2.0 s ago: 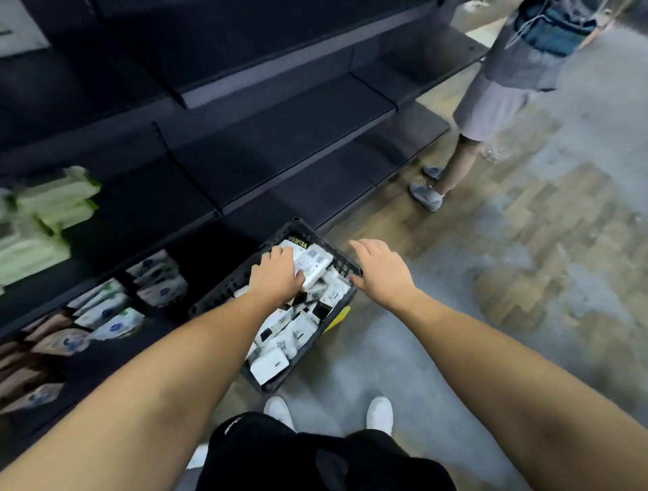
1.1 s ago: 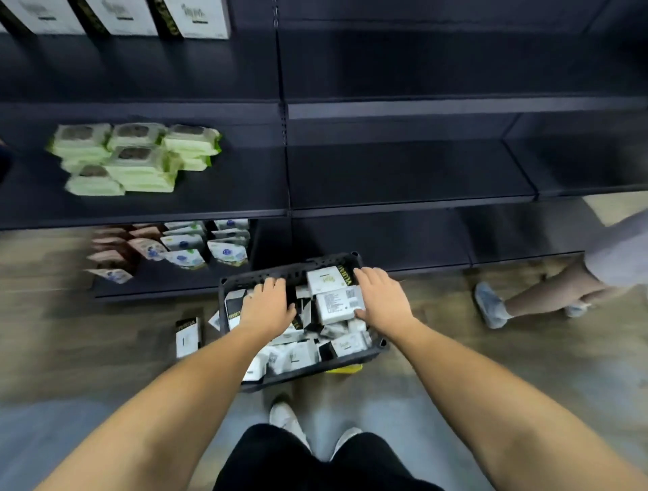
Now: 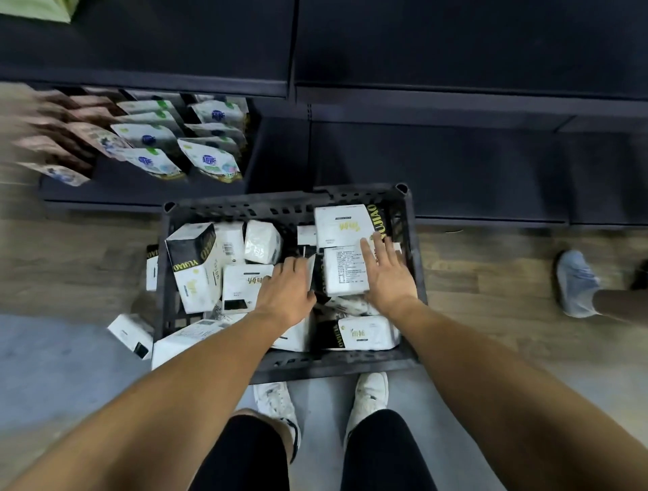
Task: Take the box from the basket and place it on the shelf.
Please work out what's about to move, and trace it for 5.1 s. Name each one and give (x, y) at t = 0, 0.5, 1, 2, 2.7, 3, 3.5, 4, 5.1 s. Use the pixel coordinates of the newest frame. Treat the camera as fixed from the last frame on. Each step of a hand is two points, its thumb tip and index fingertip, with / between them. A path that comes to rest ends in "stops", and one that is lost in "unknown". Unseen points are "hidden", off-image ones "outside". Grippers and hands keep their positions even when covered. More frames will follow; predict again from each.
white and black tissue box: (356, 269) (351, 276) (300, 243) outside outside outside outside outside hidden
left hand: (312, 288)/(304, 258) (290, 290)/(284, 255) (186, 305)/(178, 235) outside outside outside outside unknown
right hand: (373, 287)/(370, 234) (362, 307)/(369, 251) (330, 300)/(324, 192) outside outside outside outside unknown

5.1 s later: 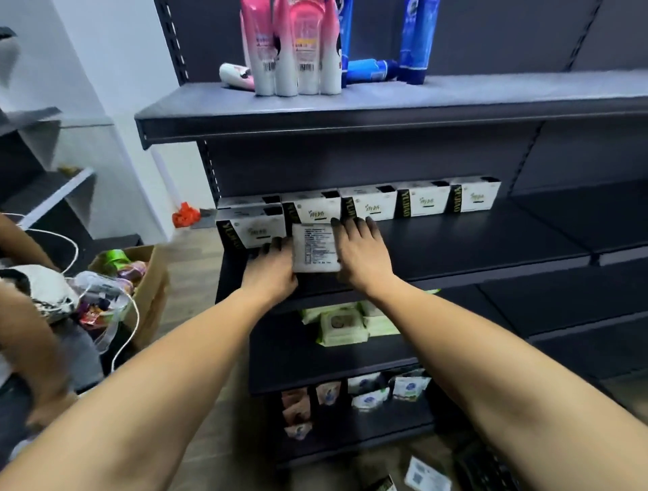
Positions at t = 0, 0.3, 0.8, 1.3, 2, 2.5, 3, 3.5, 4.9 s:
white and black tissue box: (324, 248) (319, 242) (327, 230) (332, 232) (322, 235) (322, 236) (317, 228) (312, 221) (317, 226)
left hand: (293, 275)/(288, 239) (293, 266)/(286, 214) (329, 250)/(317, 214) (324, 244)/(319, 212) (318, 247)/(305, 210) (293, 252)/(278, 205) (291, 245)/(277, 201) (291, 240)/(275, 200) (458, 354)/(472, 324)
right hand: (347, 274)/(341, 227) (339, 265)/(335, 221) (344, 257)/(336, 214) (345, 242)/(334, 203) (326, 243)/(316, 210) (324, 246)/(307, 211) (314, 234)/(301, 199) (309, 225)/(294, 195) (476, 380)/(505, 350)

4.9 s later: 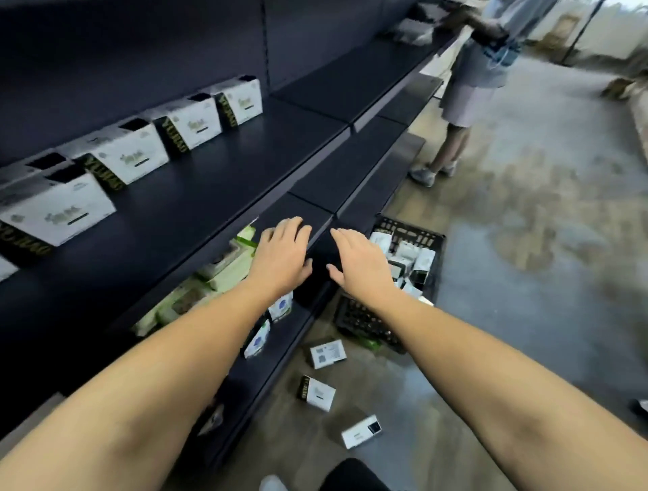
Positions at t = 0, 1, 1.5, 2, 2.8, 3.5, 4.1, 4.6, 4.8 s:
left hand: (308, 261)/(305, 228) (612, 309)/(606, 282) (589, 251)/(583, 231) (494, 212)/(483, 199) (468, 244)/(449, 239) (432, 237)/(414, 230) (406, 260)/(389, 255) (399, 275)/(382, 268) (399, 275)/(382, 268)
right hand: (331, 271)/(337, 234) (647, 330)/outside (629, 262)/(643, 236) (524, 209)/(523, 185) (488, 216)/(470, 199) (451, 215)/(434, 198) (416, 251)/(399, 237) (403, 268)/(385, 251) (404, 268)/(387, 253)

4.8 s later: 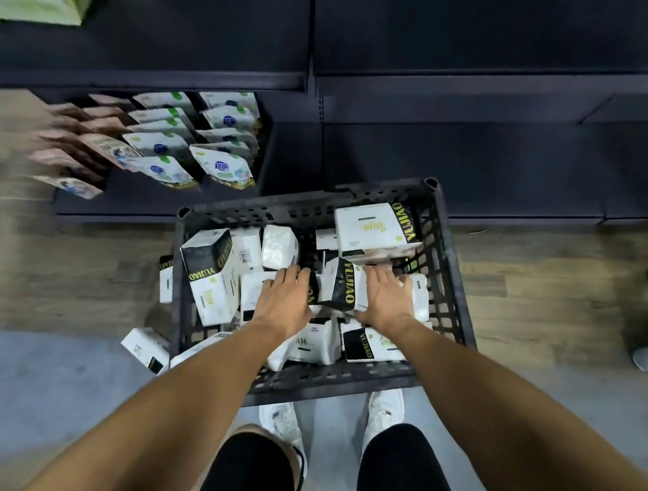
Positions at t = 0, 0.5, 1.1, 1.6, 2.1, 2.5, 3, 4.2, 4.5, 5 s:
white and black tissue box: (356, 286) (327, 256) (206, 192) outside hidden outside outside hidden hidden hidden
left hand: (308, 304)/(306, 265) (230, 291)/(231, 233) outside unknown
right hand: (348, 310)/(367, 262) (326, 311)/(349, 212) (263, 323)/(213, 77) unknown

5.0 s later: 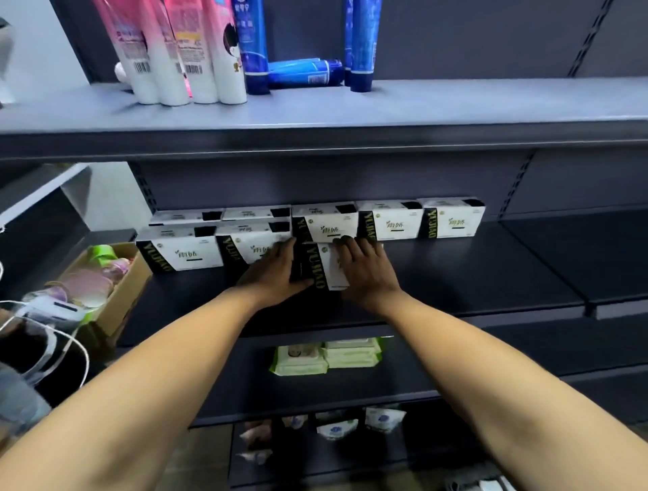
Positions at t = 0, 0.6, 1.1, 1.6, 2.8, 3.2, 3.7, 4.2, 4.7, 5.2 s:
white and black tissue box: (332, 265) (335, 260) (332, 255) (333, 250) (328, 230) (342, 249) (342, 249) (342, 249) hidden hidden
left hand: (314, 280)/(296, 236) (323, 272)/(309, 240) (311, 279)/(284, 242) (304, 281)/(284, 255) (303, 267)/(286, 251) (371, 281)/(361, 259) (480, 352)/(479, 320) outside outside outside
right hand: (334, 291)/(337, 239) (338, 277)/(329, 233) (340, 264)/(331, 236) (337, 273)/(319, 234) (329, 251)/(323, 210) (389, 280)/(399, 244) (495, 382)/(532, 343) outside outside unknown

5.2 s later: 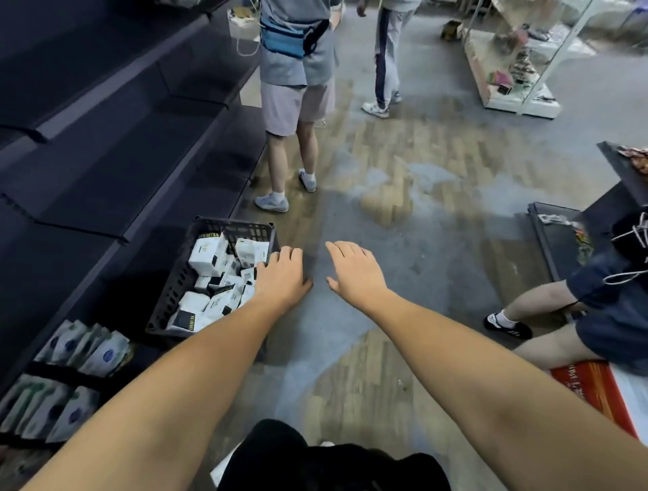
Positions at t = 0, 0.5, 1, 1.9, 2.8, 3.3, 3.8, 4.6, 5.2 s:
white and black tissue box: (209, 254) (209, 254) (209, 254) (209, 254) (208, 255) (214, 251) (176, 231) (161, 355) outside
left hand: (310, 276)/(298, 257) (266, 243)/(254, 239) (233, 236)/(217, 236) (192, 229)/(177, 235) (205, 265)/(193, 271) (203, 270)/(190, 275) (173, 256)/(154, 260) (227, 362)/(211, 391) outside
right hand: (327, 276)/(331, 240) (286, 241)/(282, 210) (266, 217)/(249, 194) (219, 197)/(201, 182) (217, 247)/(194, 239) (228, 246)/(203, 237) (199, 220)/(161, 208) (196, 319)/(135, 336) (192, 449)/outside

